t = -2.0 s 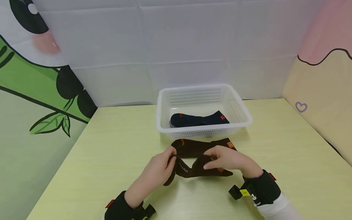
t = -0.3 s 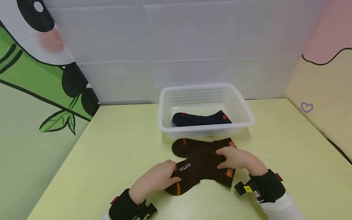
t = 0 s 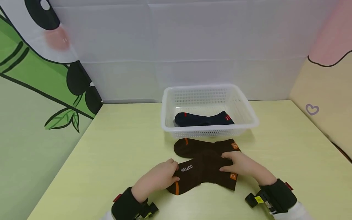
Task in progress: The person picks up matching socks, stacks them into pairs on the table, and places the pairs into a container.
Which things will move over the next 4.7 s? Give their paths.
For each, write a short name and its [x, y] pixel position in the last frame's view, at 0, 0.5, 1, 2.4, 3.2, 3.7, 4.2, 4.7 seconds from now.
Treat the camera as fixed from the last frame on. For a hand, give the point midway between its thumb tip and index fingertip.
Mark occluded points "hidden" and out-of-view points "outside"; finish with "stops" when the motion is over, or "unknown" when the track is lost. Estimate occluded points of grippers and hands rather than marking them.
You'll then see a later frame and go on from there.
brown sock with orange marks: [202, 170] [203, 172] [204, 173] [207, 167] [204, 165] [202, 160] [206, 164] [210, 168]
left hand: [173, 175] [174, 176] [175, 188] [176, 173] [173, 163] [170, 153] [174, 156] [175, 156]
right hand: [215, 165] [217, 162] [216, 175] [222, 171] [220, 163] [221, 158] [226, 152] [224, 152]

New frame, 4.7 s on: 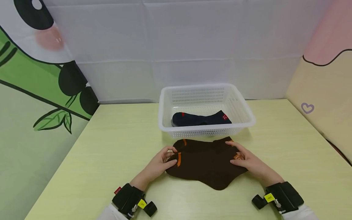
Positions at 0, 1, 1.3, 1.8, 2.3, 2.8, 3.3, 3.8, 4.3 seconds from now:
brown sock with orange marks: [208, 167] [209, 170] [209, 171] [209, 172] [209, 175] [209, 175] [209, 176] [210, 176] [210, 168]
left hand: [172, 156] [168, 158] [169, 158] [168, 157] [168, 165] [170, 162] [168, 167] [168, 166] [170, 159]
right hand: [222, 152] [225, 166] [227, 167] [230, 162] [232, 163] [236, 165] [235, 170] [235, 170] [232, 161]

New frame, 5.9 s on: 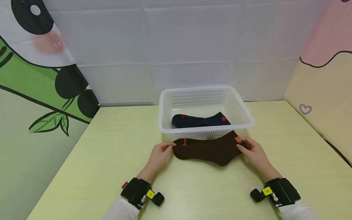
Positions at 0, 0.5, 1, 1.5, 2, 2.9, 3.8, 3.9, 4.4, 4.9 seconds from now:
right hand: [231, 143] [230, 143] [228, 145] [229, 144] [229, 147] [229, 144] [231, 145] [231, 144] [226, 145] [224, 144]

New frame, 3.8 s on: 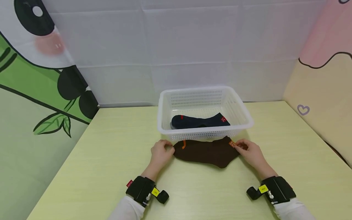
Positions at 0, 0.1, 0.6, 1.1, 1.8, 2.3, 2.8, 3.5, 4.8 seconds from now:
brown sock with orange marks: [207, 152] [207, 152] [206, 152] [207, 153] [206, 153] [204, 149] [203, 149] [201, 156] [206, 160]
left hand: [168, 147] [169, 146] [173, 150] [173, 150] [172, 145] [171, 137] [167, 137] [165, 142] [176, 150]
right hand: [230, 145] [231, 145] [226, 145] [224, 144] [222, 140] [223, 137] [224, 137] [224, 144] [225, 144]

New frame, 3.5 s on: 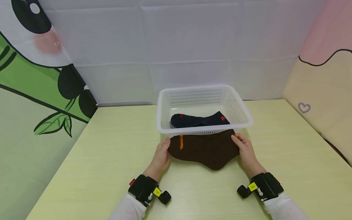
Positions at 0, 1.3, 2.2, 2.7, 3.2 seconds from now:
brown sock with orange marks: [205, 149] [209, 153] [206, 124] [205, 115] [203, 119]
brown sock with orange marks: [205, 148] hidden hidden [205, 113] [203, 119]
left hand: [168, 138] [179, 145] [166, 118] [174, 111] [175, 119]
right hand: [226, 137] [227, 137] [234, 109] [227, 104] [220, 115]

